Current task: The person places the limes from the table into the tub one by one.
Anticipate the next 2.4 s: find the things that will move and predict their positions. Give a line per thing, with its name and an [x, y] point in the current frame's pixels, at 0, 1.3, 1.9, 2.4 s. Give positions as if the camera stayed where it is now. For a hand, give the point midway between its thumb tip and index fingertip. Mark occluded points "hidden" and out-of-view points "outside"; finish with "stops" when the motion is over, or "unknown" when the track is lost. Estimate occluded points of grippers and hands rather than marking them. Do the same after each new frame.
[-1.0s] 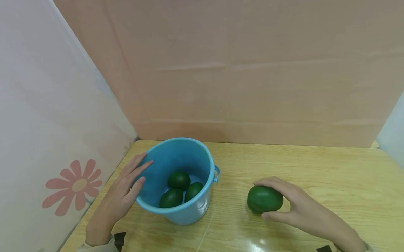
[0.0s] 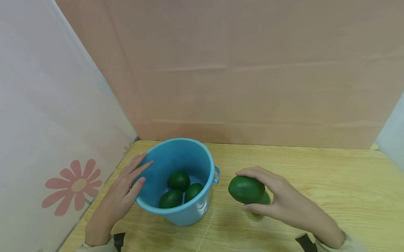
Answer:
dark green lime: [247, 190] [221, 176] [204, 174] [197, 172]
right hand: [243, 194] [217, 182] [201, 179] [192, 176]

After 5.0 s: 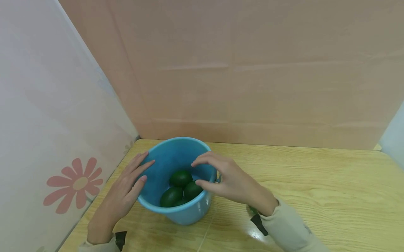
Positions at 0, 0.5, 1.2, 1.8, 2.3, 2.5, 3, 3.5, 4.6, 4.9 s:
right hand: [197, 178] [213, 176] [221, 177] [230, 181] [237, 185] [239, 185] [245, 189] [250, 195] [256, 204] [256, 206]

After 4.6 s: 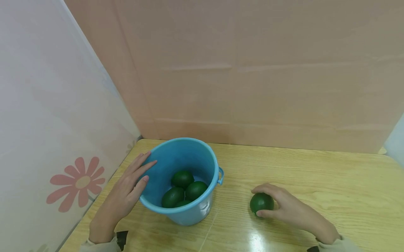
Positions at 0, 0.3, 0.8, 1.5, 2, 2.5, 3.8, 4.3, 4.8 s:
dark green lime: [262, 204] [261, 204] [263, 208] [263, 207] [262, 202] [257, 196] [246, 179] [238, 165] [229, 164]
right hand: [258, 206] [258, 208] [258, 213] [258, 212] [258, 206] [252, 201] [240, 181] [233, 168] [224, 167]

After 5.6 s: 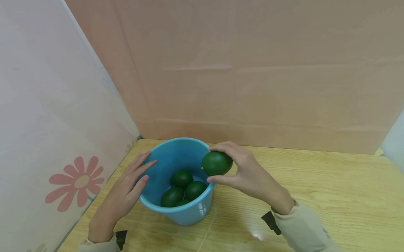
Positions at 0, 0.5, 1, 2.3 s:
dark green lime: [217, 163] [208, 164] [199, 169] [195, 175]
right hand: [212, 168] [203, 170] [193, 175] [189, 180]

